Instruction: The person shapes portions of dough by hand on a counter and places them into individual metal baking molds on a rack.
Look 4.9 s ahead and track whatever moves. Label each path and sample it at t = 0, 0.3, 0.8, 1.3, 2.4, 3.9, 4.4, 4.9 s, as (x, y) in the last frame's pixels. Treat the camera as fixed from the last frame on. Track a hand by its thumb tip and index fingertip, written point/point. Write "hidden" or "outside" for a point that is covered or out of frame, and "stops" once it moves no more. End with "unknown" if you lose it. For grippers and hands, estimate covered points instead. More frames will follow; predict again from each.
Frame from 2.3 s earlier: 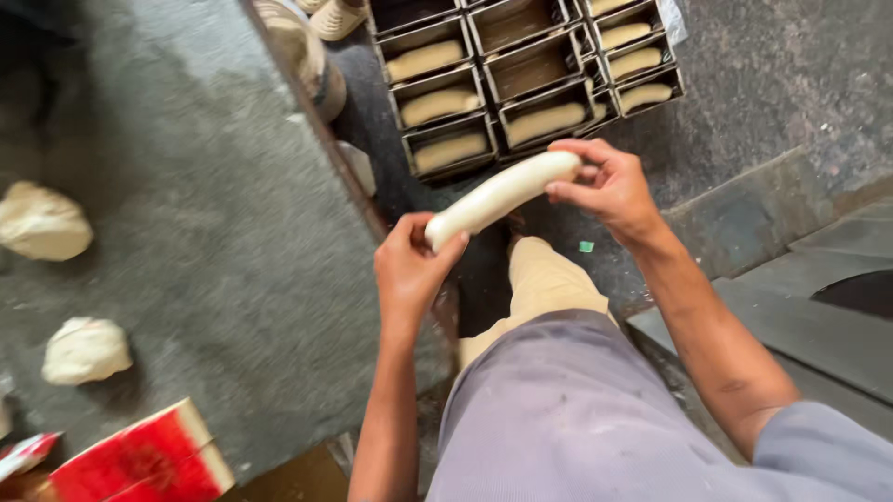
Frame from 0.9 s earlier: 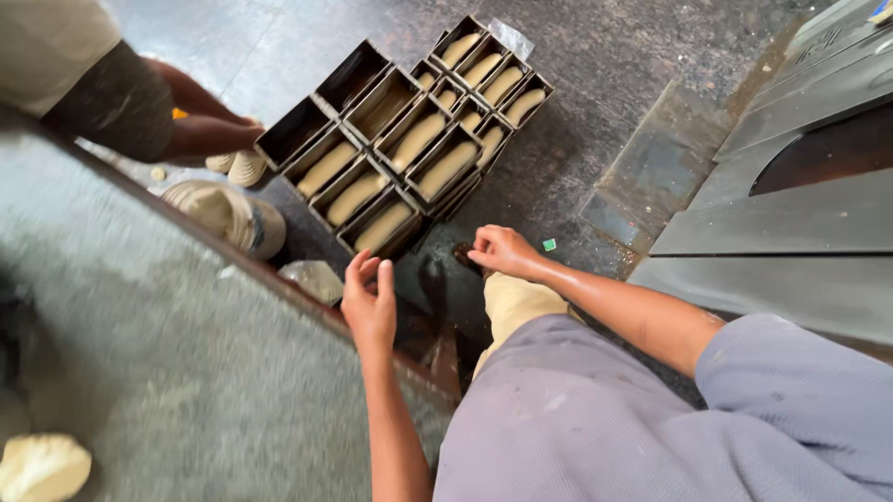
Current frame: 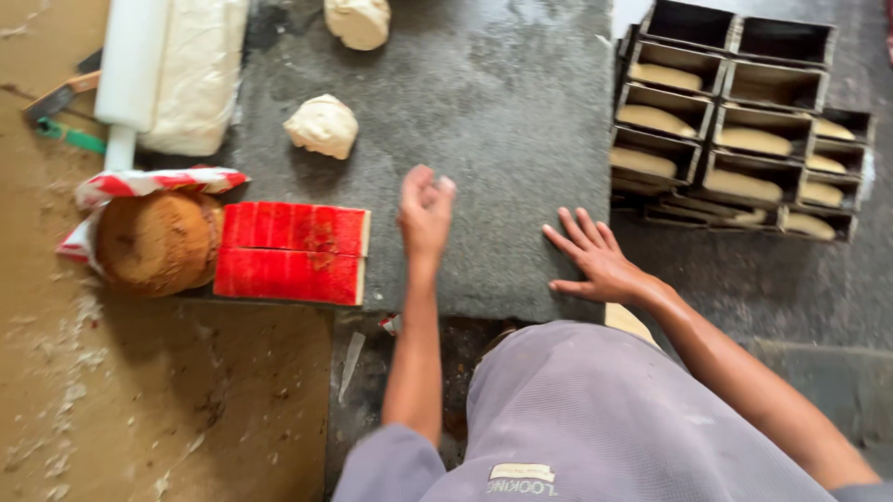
portion of pale dough: (322, 127) (320, 130) (472, 171) (576, 235) (562, 201) (497, 208) (504, 249) (490, 214)
left hand: (444, 186)/(422, 172) (319, 118)/(277, 125) (444, 174)/(447, 131) (545, 221)/(580, 178) (571, 188)/(550, 189) (422, 182)/(416, 185) (503, 222)/(481, 194) (436, 211)/(423, 209)
right hand: (554, 289)/(546, 229) (542, 293)/(537, 233) (541, 286)/(536, 235) (609, 237)/(576, 206) (605, 196)/(576, 175) (473, 143)/(484, 160) (502, 236)/(503, 195) (531, 179)/(534, 159)

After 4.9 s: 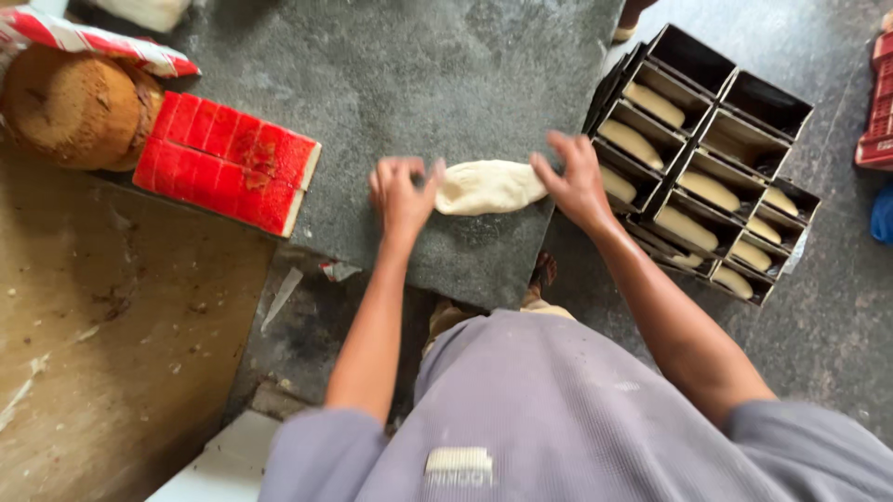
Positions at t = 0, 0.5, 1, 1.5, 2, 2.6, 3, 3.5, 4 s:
portion of pale dough: (490, 187) (481, 165) (504, 190) (502, 185) (496, 192) (498, 156) (512, 142) (505, 169) (493, 171)
left hand: (436, 169)/(422, 164) (427, 172)/(404, 161) (508, 139)/(486, 136) (501, 160)/(497, 163) (499, 217)/(494, 211) (493, 168)/(490, 168) (486, 91)/(472, 90) (494, 135)/(474, 111) (502, 171)/(507, 137)
right hand: (541, 161)/(548, 143) (561, 154)/(572, 144) (504, 126)/(511, 115) (501, 150)/(509, 130) (498, 207)/(508, 204) (499, 170)/(497, 149) (534, 91)/(537, 79) (500, 135)/(511, 111) (487, 172)/(514, 128)

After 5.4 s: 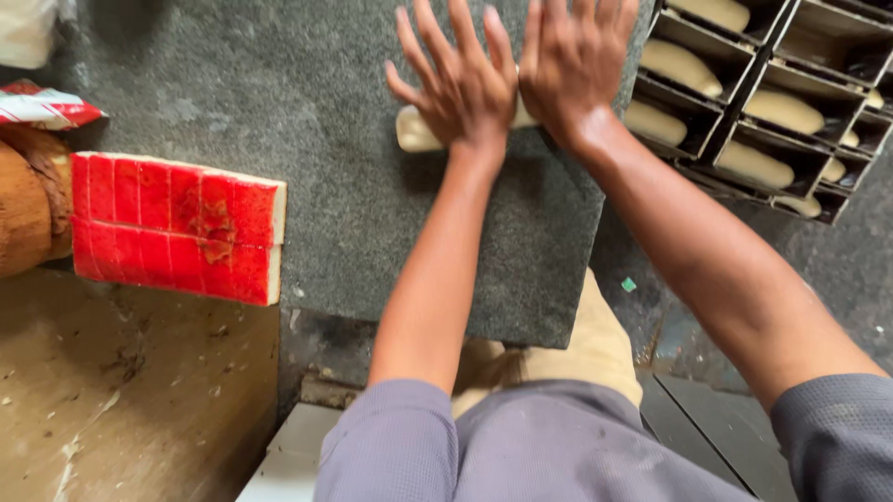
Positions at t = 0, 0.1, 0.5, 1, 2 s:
portion of pale dough: (495, 113) (498, 64) (512, 130) (506, 145) (774, 172)
left hand: (486, 13)/outside outside (503, 91)/(484, 42) (468, 184)/(401, 130) (732, 167)/(741, 122)
right hand: (539, 12)/outside outside/(530, 5) (519, 88)/(540, 54) (548, 157)/(576, 105) (820, 208)/(852, 190)

